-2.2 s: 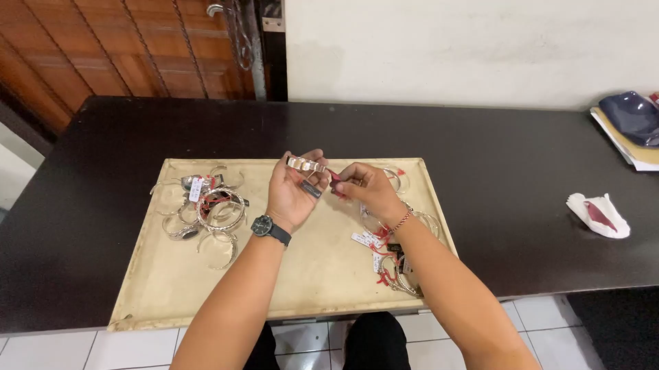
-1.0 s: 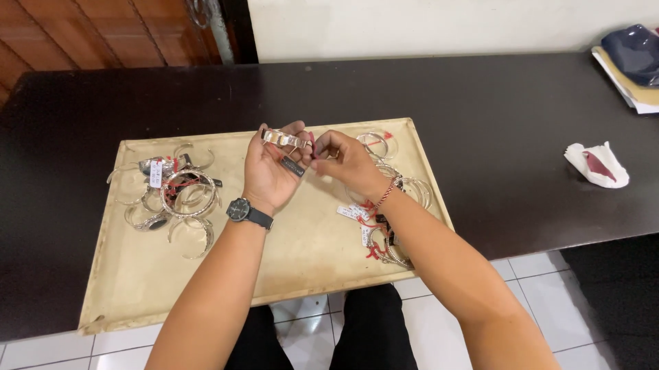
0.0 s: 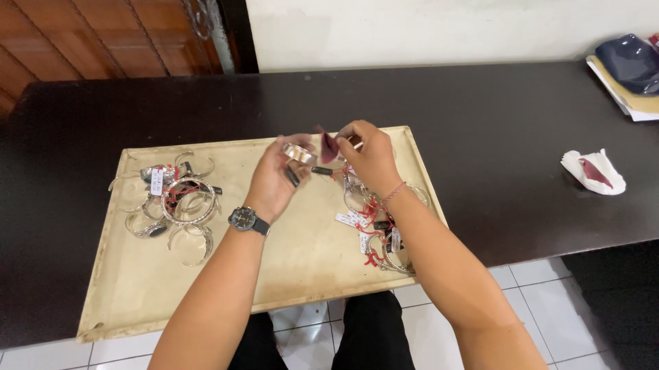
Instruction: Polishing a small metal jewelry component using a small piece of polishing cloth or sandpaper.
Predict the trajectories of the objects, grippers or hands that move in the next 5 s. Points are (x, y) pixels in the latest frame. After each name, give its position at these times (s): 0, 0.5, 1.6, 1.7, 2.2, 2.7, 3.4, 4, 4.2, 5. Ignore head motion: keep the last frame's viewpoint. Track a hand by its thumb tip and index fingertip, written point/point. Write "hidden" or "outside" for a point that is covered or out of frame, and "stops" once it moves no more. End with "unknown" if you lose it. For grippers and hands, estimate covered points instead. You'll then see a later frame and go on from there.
silver hinged bracelet with tags: (300, 155) (300, 157) (303, 159) (304, 158) (309, 157) (308, 155) (311, 156) (307, 156) (314, 160) (309, 158)
small maroon polishing cloth: (327, 147) (319, 137) (311, 163) (316, 166) (317, 170) (317, 165) (328, 165) (317, 167) (325, 167) (317, 163)
left hand: (283, 137)/(309, 136) (287, 142)/(302, 142) (299, 148)/(302, 145) (307, 152)/(308, 149) (309, 149)/(310, 147) (304, 147)/(305, 144) (305, 147)/(314, 151) (296, 146)/(308, 151) (305, 151)/(316, 158) (296, 143)/(310, 145)
right hand: (340, 142)/(340, 139) (337, 140)/(334, 139) (314, 162)/(315, 170) (313, 166)/(317, 168) (314, 165)/(320, 170) (316, 159)/(317, 161) (321, 152)/(326, 160) (317, 161)/(318, 163) (320, 154)/(325, 164) (315, 164)/(316, 160)

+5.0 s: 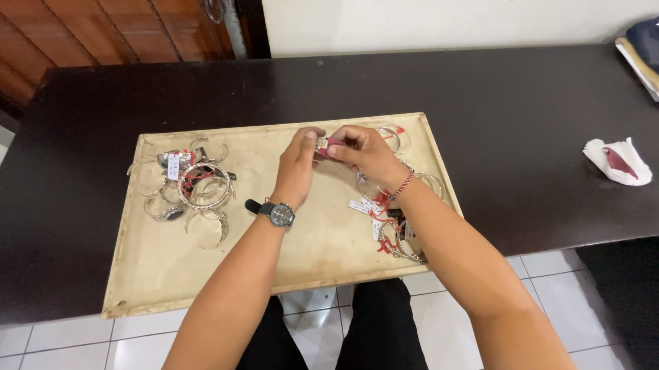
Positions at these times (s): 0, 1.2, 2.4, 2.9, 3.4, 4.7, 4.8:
left hand: (310, 129)/(323, 131) (312, 133)/(331, 144) (308, 136)/(326, 149) (297, 132)/(318, 141) (299, 130)/(316, 138) (318, 130)/(317, 125) (323, 133)/(322, 128)

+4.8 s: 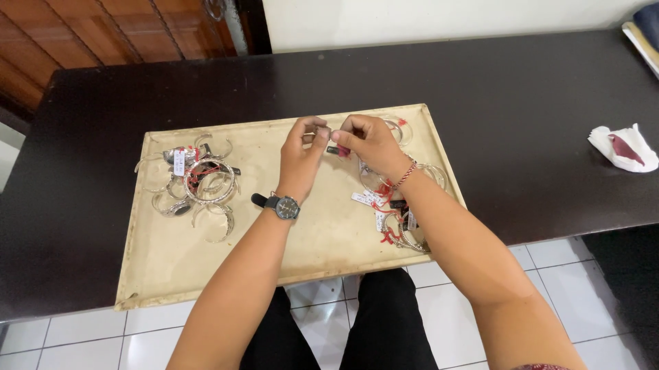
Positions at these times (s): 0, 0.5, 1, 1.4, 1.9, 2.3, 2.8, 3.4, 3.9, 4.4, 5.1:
small maroon polishing cloth: (343, 149) (337, 136) (335, 139) (335, 134) (334, 135) (336, 135) (338, 135) (334, 133) (338, 137) stops
left hand: (325, 127)/(323, 122) (315, 121)/(317, 125) (325, 132)/(323, 125) (309, 122)/(317, 118) (320, 126)/(326, 123) (321, 128)/(323, 124) (321, 126)/(323, 122) (313, 125)/(317, 121) (323, 125)/(327, 124) (323, 125)/(327, 127) (313, 124)/(322, 124)
right hand: (328, 135)/(337, 143) (346, 134)/(341, 122) (335, 135)/(337, 119) (340, 127)/(340, 134) (339, 130)/(341, 135) (339, 128)/(344, 135) (339, 126)/(345, 135) (336, 132)/(338, 133) (337, 131)/(342, 136) (337, 129)/(342, 136) (331, 142)/(334, 136)

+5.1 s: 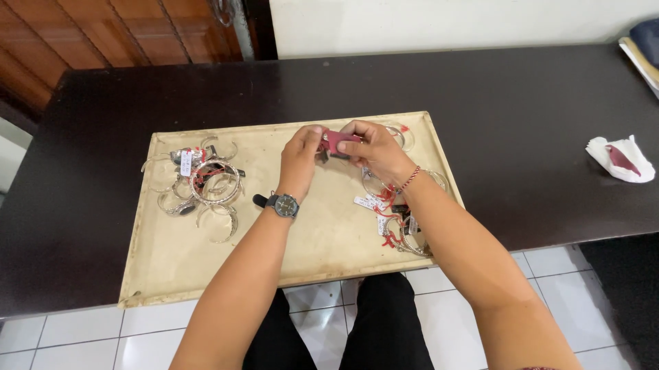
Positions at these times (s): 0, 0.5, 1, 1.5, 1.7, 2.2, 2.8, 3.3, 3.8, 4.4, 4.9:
left hand: (318, 128)/(326, 129) (330, 133)/(330, 125) (323, 128)/(328, 123) (322, 128)/(319, 119) (318, 127)/(318, 122) (314, 124)/(318, 126) (335, 133)/(323, 123) (323, 128)/(324, 121) (327, 129)/(321, 123) (333, 133)/(328, 127) (324, 128)/(311, 129)

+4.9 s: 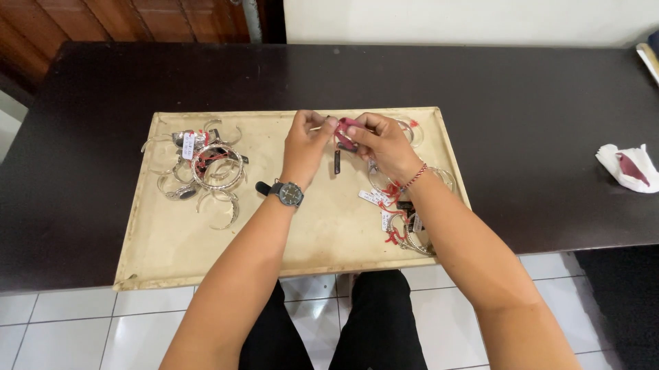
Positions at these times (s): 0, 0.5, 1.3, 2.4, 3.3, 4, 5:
silver hinged bracelet with tags: (338, 128) (336, 122) (341, 116) (352, 142) (356, 133) (351, 140) (350, 129)
small maroon polishing cloth: (347, 131) (348, 132) (350, 120) (350, 122) (358, 111) (354, 118) (367, 103)
left hand: (334, 117)/(321, 117) (332, 117)/(335, 120) (337, 123)/(342, 122) (357, 139)/(354, 141) (358, 140)/(359, 138) (353, 141)/(353, 138) (357, 138)/(353, 131)
right hand: (347, 130)/(351, 132) (344, 137)/(347, 134) (356, 123)/(357, 113) (355, 123)/(359, 128) (363, 111)/(364, 124) (357, 118)/(364, 129) (372, 105)/(373, 118)

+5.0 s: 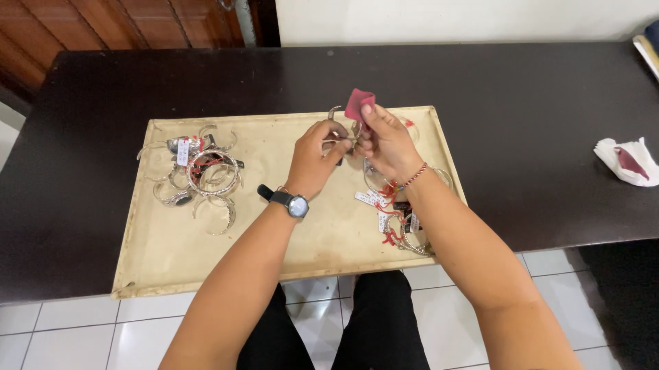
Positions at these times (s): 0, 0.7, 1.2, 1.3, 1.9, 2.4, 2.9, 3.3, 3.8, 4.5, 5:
silver hinged bracelet with tags: (343, 132) (333, 116) (333, 126) (337, 130) (344, 137) (341, 136) (341, 126) (345, 139) (348, 140) stops
small maroon polishing cloth: (358, 105) (354, 111) (346, 121) (348, 118) (348, 116) (346, 119) (364, 104) (354, 113) (357, 111) (362, 107) (362, 108)
left hand: (350, 141)/(346, 134) (341, 130)/(336, 126) (350, 137)/(331, 112) (354, 138)/(330, 105) (359, 146)/(337, 106) (356, 145)/(335, 106) (355, 143)/(334, 102) (355, 156)/(346, 101) (358, 159)/(343, 99) stops
right hand: (364, 107)/(365, 119) (355, 116)/(357, 120) (347, 123)/(353, 125) (351, 118)/(353, 126) (350, 117)/(352, 128) (347, 122)/(350, 129) (362, 108)/(361, 114) (352, 119)/(358, 123) (352, 118)/(358, 124) (358, 111)/(363, 128) (356, 111)/(363, 128)

